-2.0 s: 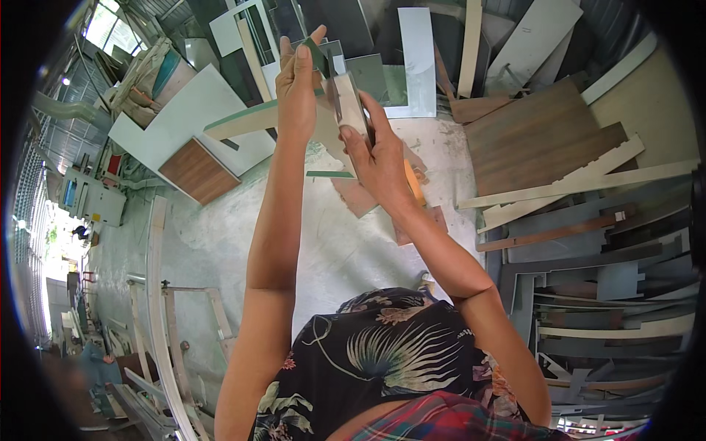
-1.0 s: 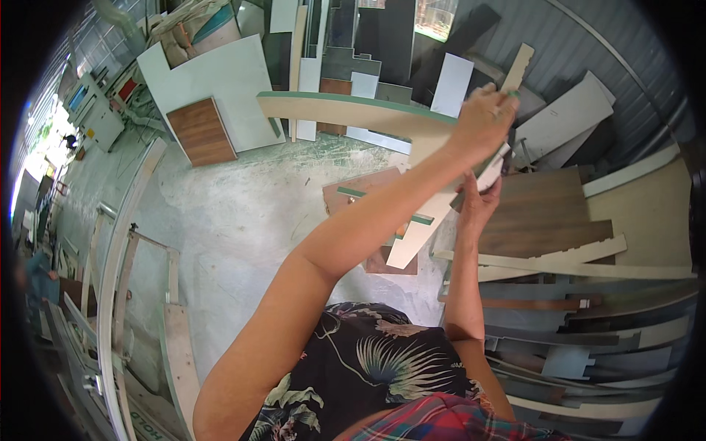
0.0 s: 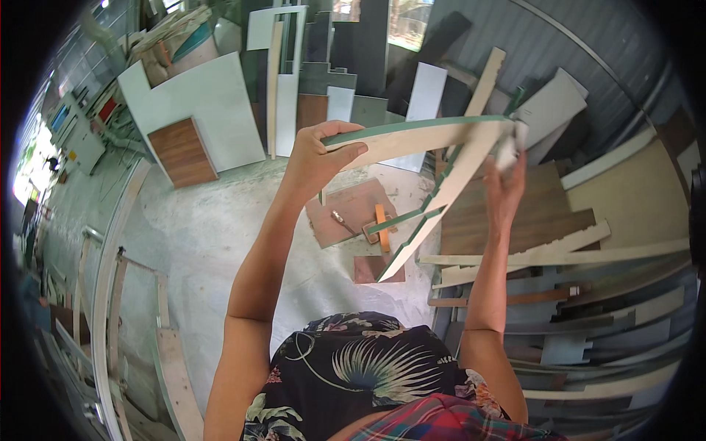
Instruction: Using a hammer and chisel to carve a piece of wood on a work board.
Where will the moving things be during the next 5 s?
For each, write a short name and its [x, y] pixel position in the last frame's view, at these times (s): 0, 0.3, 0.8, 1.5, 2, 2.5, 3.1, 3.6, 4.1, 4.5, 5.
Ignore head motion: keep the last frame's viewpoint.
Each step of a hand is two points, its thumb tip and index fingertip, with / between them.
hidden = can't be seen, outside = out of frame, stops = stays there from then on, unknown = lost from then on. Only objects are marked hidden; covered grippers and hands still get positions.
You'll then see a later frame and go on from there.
beige cut-out panel with green edges: [469, 154] [472, 135] [459, 169] [461, 136] [485, 148] [427, 149] [290, 104] [282, 65] [272, 59] [284, 53] [296, 58]
T-shaped hand tool with black blade: [511, 149] [424, 160] [461, 147] [513, 122] [529, 138] [484, 131] [352, 72] [320, 42] [293, 40] [304, 35] [310, 34]
left hand: [365, 150]/[362, 136] [379, 149]/[375, 136] [374, 152]/[369, 138] [375, 148]/[369, 137] [374, 145]/[372, 133] [268, 128]/[267, 132] [164, 102]/[172, 107] [177, 64]/[179, 76] [198, 49]/[198, 58] [224, 37]/[226, 44] [229, 64]/[222, 65]
right hand: [494, 156]/[519, 144] [440, 193]/[442, 140] [477, 172]/[469, 130] [503, 135]/[516, 116] [520, 138]/[519, 128] [466, 132]/[467, 128] [331, 77]/[348, 76] [307, 48]/[309, 51] [286, 43]/[285, 45] [296, 38]/[298, 41] [302, 35]/[306, 39]

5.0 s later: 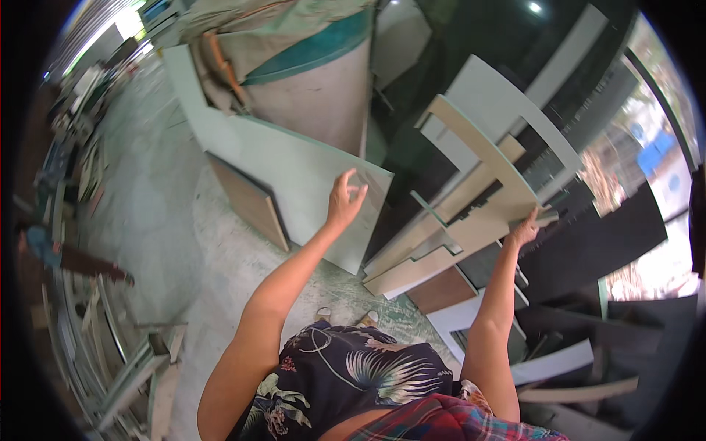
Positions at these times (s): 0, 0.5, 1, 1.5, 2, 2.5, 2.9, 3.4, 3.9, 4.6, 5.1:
beige cut-out panel with green edges: [491, 215] [467, 197] stops
T-shaped hand tool with black blade: [545, 217] [514, 215] [377, 284] [348, 374] outside outside outside outside outside outside outside
left hand: [364, 188]/[352, 170] [346, 245]/[338, 232] [370, 301]/[372, 298] [356, 375]/[359, 373] outside/[340, 436] outside outside outside outside outside outside
right hand: [534, 207]/[531, 210] [500, 206]/[504, 216] [362, 298]/[386, 289] [328, 378]/[356, 378] outside outside outside outside outside outside outside

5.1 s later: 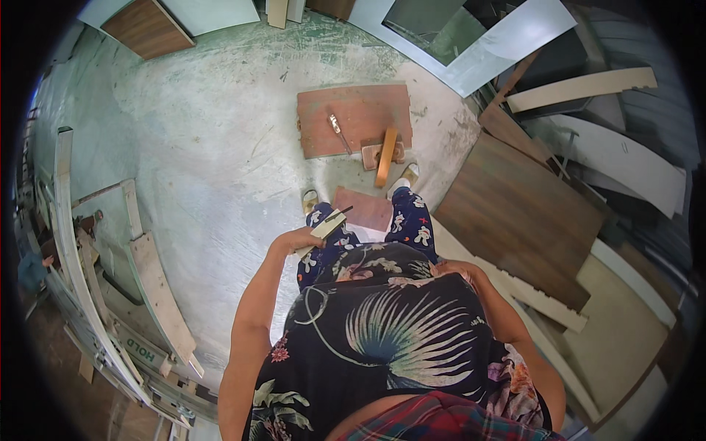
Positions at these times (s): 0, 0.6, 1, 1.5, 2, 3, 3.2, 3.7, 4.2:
T-shaped hand tool with black blade: [328, 226] [348, 255] [340, 175] [356, 138] [351, 124] [480, 133] [458, 163] [446, 168] hidden
left hand: [325, 245]/[327, 243] [345, 274]/[348, 273] [343, 196]/[340, 193] [347, 147]/[345, 141] [339, 134]/[341, 129] [359, 110]/[356, 98] [347, 114]/[343, 105] [322, 137]/[319, 133] [322, 123]/[321, 127]
right hand: [433, 276]/[433, 282] [453, 269]/[450, 276] [426, 231]/[423, 239] [380, 150]/[378, 146] [390, 136]/[386, 121] [466, 140]/[476, 139] [450, 170]/[457, 168] [447, 177]/[449, 177] [474, 106]/[474, 103]

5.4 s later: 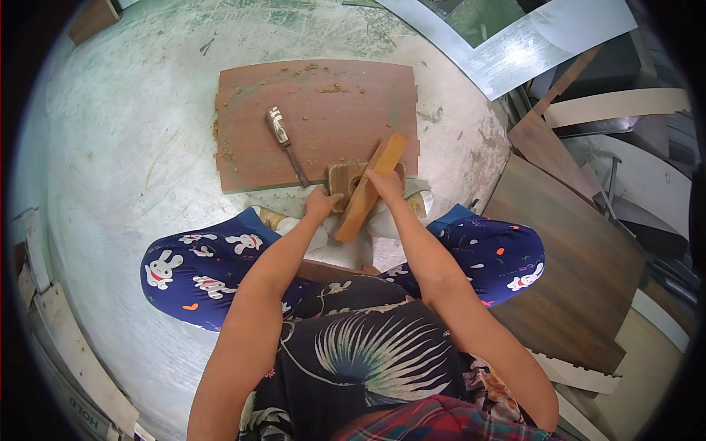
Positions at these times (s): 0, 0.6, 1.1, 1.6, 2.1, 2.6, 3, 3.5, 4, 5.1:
orange wooden mallet stick: [371, 187] [451, 137] [436, 143] stops
chisel with worn handle: [284, 139] [284, 139] [283, 131] [299, 126] [390, 135] [396, 127] [431, 152] [332, 104] [299, 140] [255, 107]
carved wood block with two holes: [353, 184] [353, 128] [335, 135] [335, 135] [332, 133] [319, 130] [322, 129] [315, 136] [331, 132] [331, 132]
left hand: [342, 196]/[326, 196] [312, 151]/[309, 150] [295, 170]/[280, 165] [320, 158]/[319, 155] [310, 157]/[293, 148] [303, 163]/[284, 151] [304, 162]/[288, 152] [305, 145]/[290, 128] [305, 137]/[299, 128] [241, 93]/[241, 92]
right hand: [365, 173]/[375, 173] [441, 123]/[446, 128] [432, 138]/[448, 135] [331, 114]/[329, 118] [380, 117]/[384, 118] [387, 117]/[395, 119] [417, 151]/[437, 155] [327, 109]/[329, 91] [302, 145]/[298, 117] outside

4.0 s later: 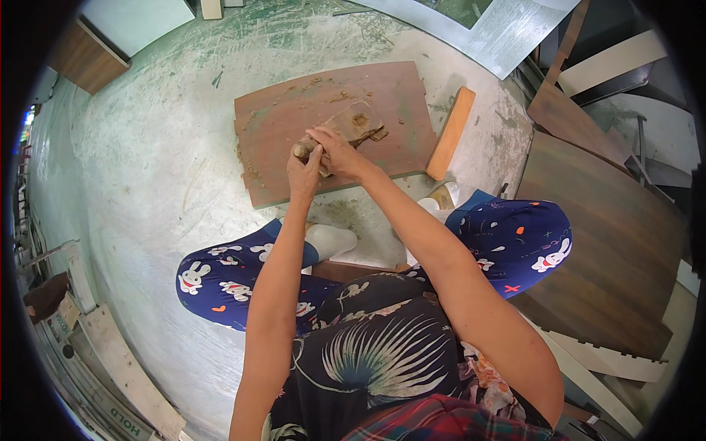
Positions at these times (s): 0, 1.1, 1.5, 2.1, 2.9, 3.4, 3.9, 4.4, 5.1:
orange wooden mallet stick: [450, 133] [450, 133] [450, 133] [450, 133] [443, 128] [440, 61] [337, 130] [236, 146] [249, 144]
chisel with worn handle: [308, 151] [261, 126] [248, 121] [263, 125] [311, 135] [317, 128] [320, 121] stops
carved wood block with two holes: [353, 127] [353, 127] [353, 127] [339, 141] stops
left hand: [317, 148]/[311, 140] [240, 119]/[243, 118] [228, 116]/[232, 119] [253, 117]/[253, 115] [316, 129]/[310, 126] [321, 124]/[309, 124] [325, 121]/[311, 115] [327, 117]/[317, 114] [321, 117]/[315, 119]
right hand: [317, 156]/[307, 130] outside/[298, 440] [385, 314]/[294, 293] [366, 144]/[379, 116] [426, 148]/[445, 151] [415, 102]/[438, 88] [387, 120]/[405, 56] [373, 123]/[341, 71] [373, 121]/[339, 78]

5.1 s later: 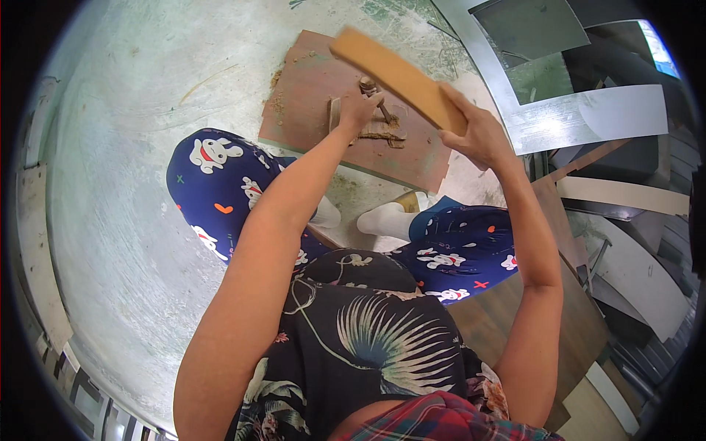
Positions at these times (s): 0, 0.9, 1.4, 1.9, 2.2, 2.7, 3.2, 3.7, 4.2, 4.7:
orange wooden mallet stick: [403, 83] [470, 119] [504, 143] [534, 178] [536, 154] [556, 139] [553, 136] [548, 170] [529, 128] [521, 128]
chisel with worn handle: [375, 97] [376, 91] [364, 83] [359, 110] [362, 98] [372, 85] [380, 88] [382, 92] [348, 84] [405, 106]
left hand: [381, 97]/[374, 94] [389, 96]/[374, 86] [376, 90]/[365, 83] [370, 115]/[353, 106] [372, 105]/[355, 93] [384, 93]/[369, 83] [392, 93]/[378, 84] [393, 97]/[382, 84] [373, 90]/[369, 87] [407, 109]/[406, 93]
right hand: [446, 133]/[443, 83] [491, 167]/[512, 116] [470, 124]/[485, 78] [464, 136]/[477, 97] [467, 140]/[480, 106] [468, 128]/[485, 94] [469, 131]/[489, 98] [444, 144]/[456, 97] [450, 137]/[461, 95] [473, 136]/[490, 97]

